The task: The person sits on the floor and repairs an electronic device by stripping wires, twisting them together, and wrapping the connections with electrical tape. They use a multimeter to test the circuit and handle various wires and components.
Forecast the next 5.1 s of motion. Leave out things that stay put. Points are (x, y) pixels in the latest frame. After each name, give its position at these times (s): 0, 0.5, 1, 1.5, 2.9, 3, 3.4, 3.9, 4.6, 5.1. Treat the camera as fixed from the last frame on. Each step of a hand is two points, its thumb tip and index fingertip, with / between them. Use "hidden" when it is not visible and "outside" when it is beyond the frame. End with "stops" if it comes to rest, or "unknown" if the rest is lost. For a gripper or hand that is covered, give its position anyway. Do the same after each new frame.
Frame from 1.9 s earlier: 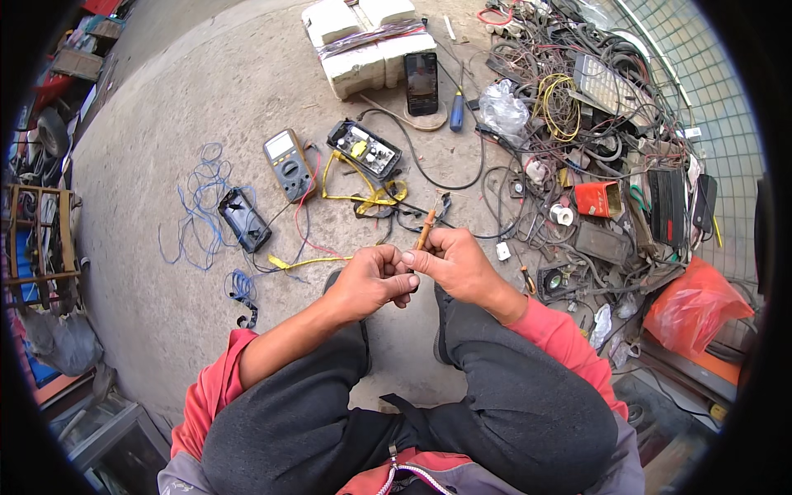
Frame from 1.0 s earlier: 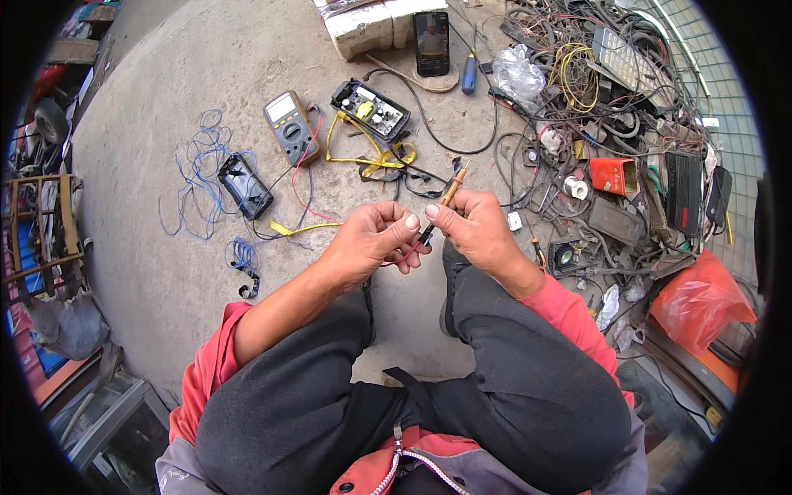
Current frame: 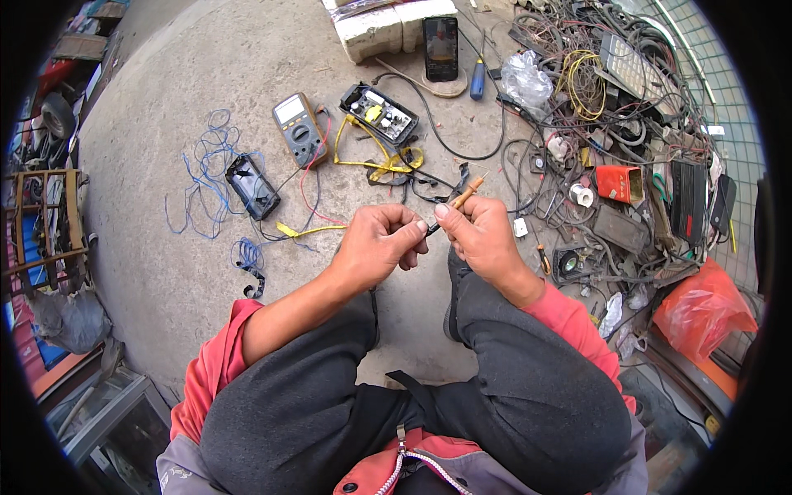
left hand: (426, 224)/(425, 235) (432, 225)/(425, 243) (425, 219)/(419, 210) (427, 231)/(421, 227) (437, 235)/(427, 248) (436, 237)/(423, 244) (430, 228)/(423, 235) (427, 230)/(420, 244) (423, 213)/(423, 241) (422, 215)/(422, 244)
right hand: (440, 208)/(445, 228) (441, 209)/(445, 229) (448, 196)/(454, 224) (443, 205)/(448, 229) (442, 210)/(436, 216) (441, 209)/(437, 216) (442, 209)/(437, 215) (439, 212)/(434, 216) (438, 216)/(432, 217) (433, 220)/(427, 219)

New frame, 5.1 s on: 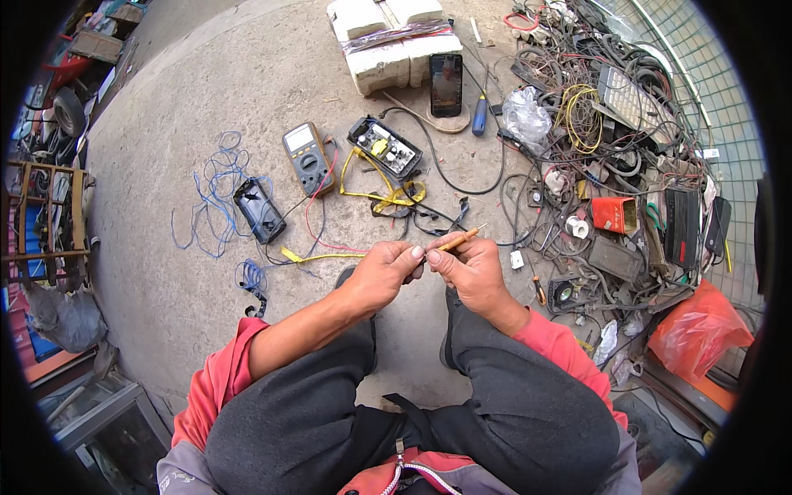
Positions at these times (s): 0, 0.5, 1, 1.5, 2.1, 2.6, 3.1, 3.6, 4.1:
orange test probe with red lead: (448, 246) (452, 241) (456, 236) (462, 233) (457, 236) (455, 236) (452, 240) (444, 241) (422, 221)
left hand: (422, 248)/(421, 275) (421, 253)/(417, 274) (425, 256)/(426, 268) (423, 258)/(422, 255) (422, 258)/(412, 257) (425, 263)/(412, 262) (426, 265)/(410, 265) (425, 265)/(413, 266) (408, 247)/(402, 254)
right hand: (433, 253)/(427, 252) (438, 245)/(436, 247) (443, 239)/(440, 245) (455, 229)/(452, 245) (448, 234)/(449, 258) (447, 235)/(447, 256) (439, 243)/(439, 258) (428, 248)/(431, 262) (445, 282)/(443, 283)

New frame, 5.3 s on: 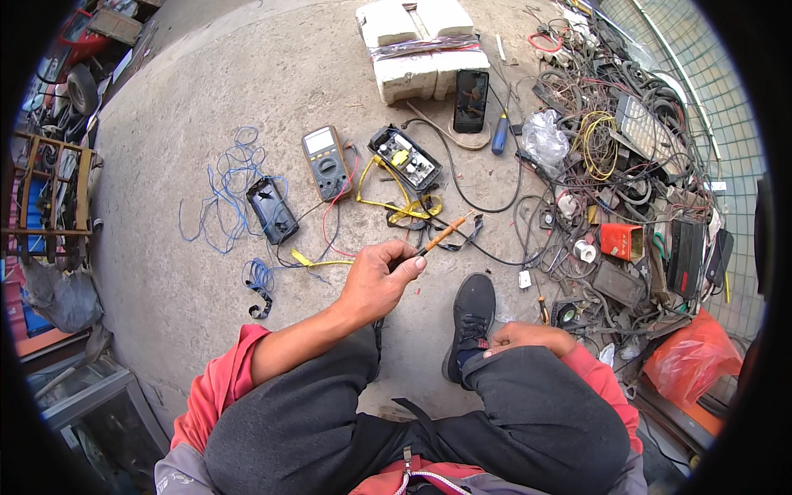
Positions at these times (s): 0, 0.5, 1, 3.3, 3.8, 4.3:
orange test probe with red lead: (441, 236) (440, 237) (441, 236) (442, 239) (442, 239) (464, 274)
left hand: (423, 261)/(417, 265) (423, 263)/(417, 267) (424, 263)/(418, 266) (425, 264)/(417, 271) (425, 264)/(417, 270) (441, 291)/(432, 295)
right hand: (485, 356)/(499, 356) (484, 356)/(502, 354) (485, 322)/(494, 324) unknown

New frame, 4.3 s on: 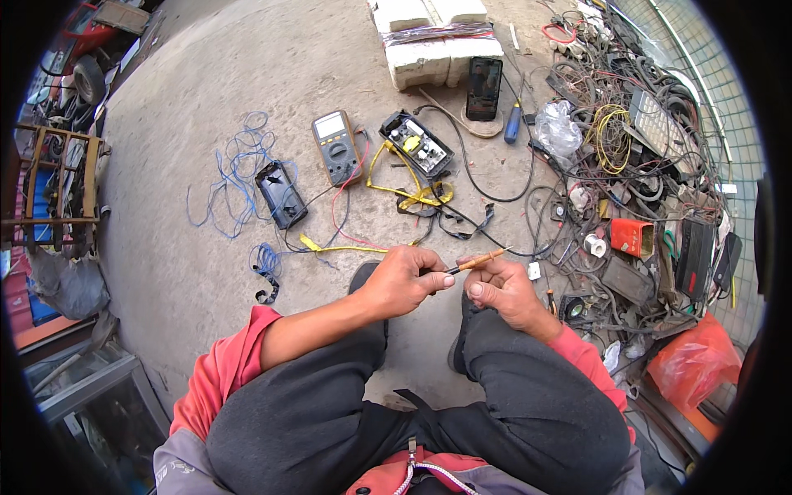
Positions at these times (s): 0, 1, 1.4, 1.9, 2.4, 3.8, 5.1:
orange test probe with red lead: (474, 262) (626, 225) (635, 232) (636, 232) (631, 237) (593, 244) (581, 245)
left hand: (451, 279)/(441, 283) (426, 266)/(423, 261) (425, 274)/(422, 269) (425, 278)/(421, 270) (425, 276)/(420, 265) (388, 180)/(385, 190) (391, 175)/(389, 182)
right hand: (471, 283)/(461, 267) (631, 215)/(618, 222) (643, 224)/(630, 233) (641, 223)/(630, 232) (638, 224)/(630, 232) (598, 236)/(591, 247) (588, 238)/(581, 251)

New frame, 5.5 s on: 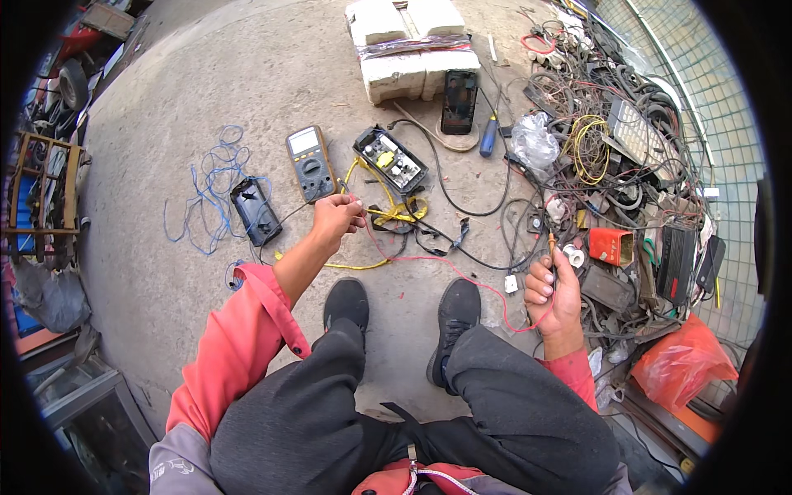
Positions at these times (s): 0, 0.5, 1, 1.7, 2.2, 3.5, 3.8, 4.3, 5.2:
orange test probe with red lead: (553, 256) (546, 255) (543, 253) (540, 254) (538, 255) (536, 256) (536, 255) (525, 258) (379, 277)
left hand: (360, 202)/(359, 204) (369, 221)/(365, 215) (335, 203)/(338, 221) (326, 190)/(329, 203) (331, 193)/(332, 204) (340, 212)/(334, 188) (341, 212)/(334, 187) (342, 214)/(334, 184) (378, 272)/(395, 271)

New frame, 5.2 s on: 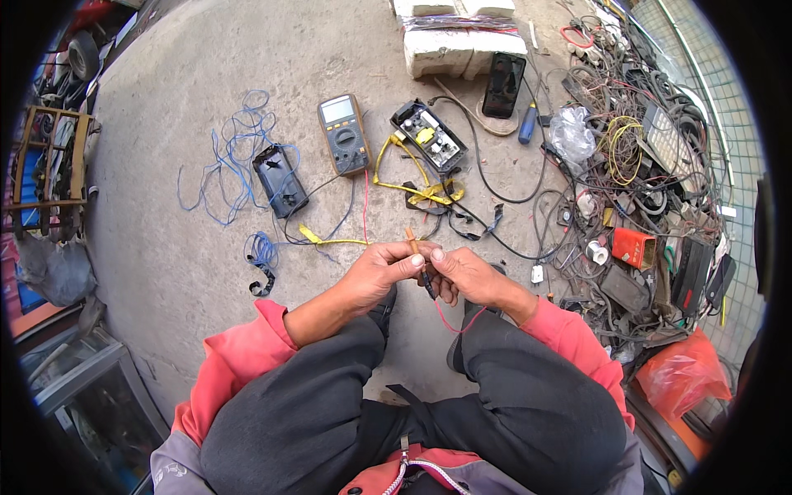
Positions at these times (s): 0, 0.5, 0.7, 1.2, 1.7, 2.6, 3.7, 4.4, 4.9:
orange test probe with red lead: (418, 259) (386, 253) (391, 258) (403, 260) (413, 264) (420, 264) hidden (405, 253) (420, 236)
yellow wire bundle with black tape scraps: (429, 193) (420, 187) (418, 191) (445, 205) (579, 267) (726, 285) stops
left hand: (420, 254)/(434, 253) (394, 255)/(404, 263) (398, 259)/(408, 266) (411, 262)/(421, 272) (418, 270)/(420, 281) (423, 268)/(430, 277) unknown
right hand: (436, 246)/(432, 282) (429, 205)/(429, 192) (432, 201)/(432, 188) (451, 217)/(457, 216) (571, 265)/(569, 268) (562, 160)/(550, 172) (542, 78)/(536, 84) (532, 115)/(526, 127) (440, 252)/(441, 230)

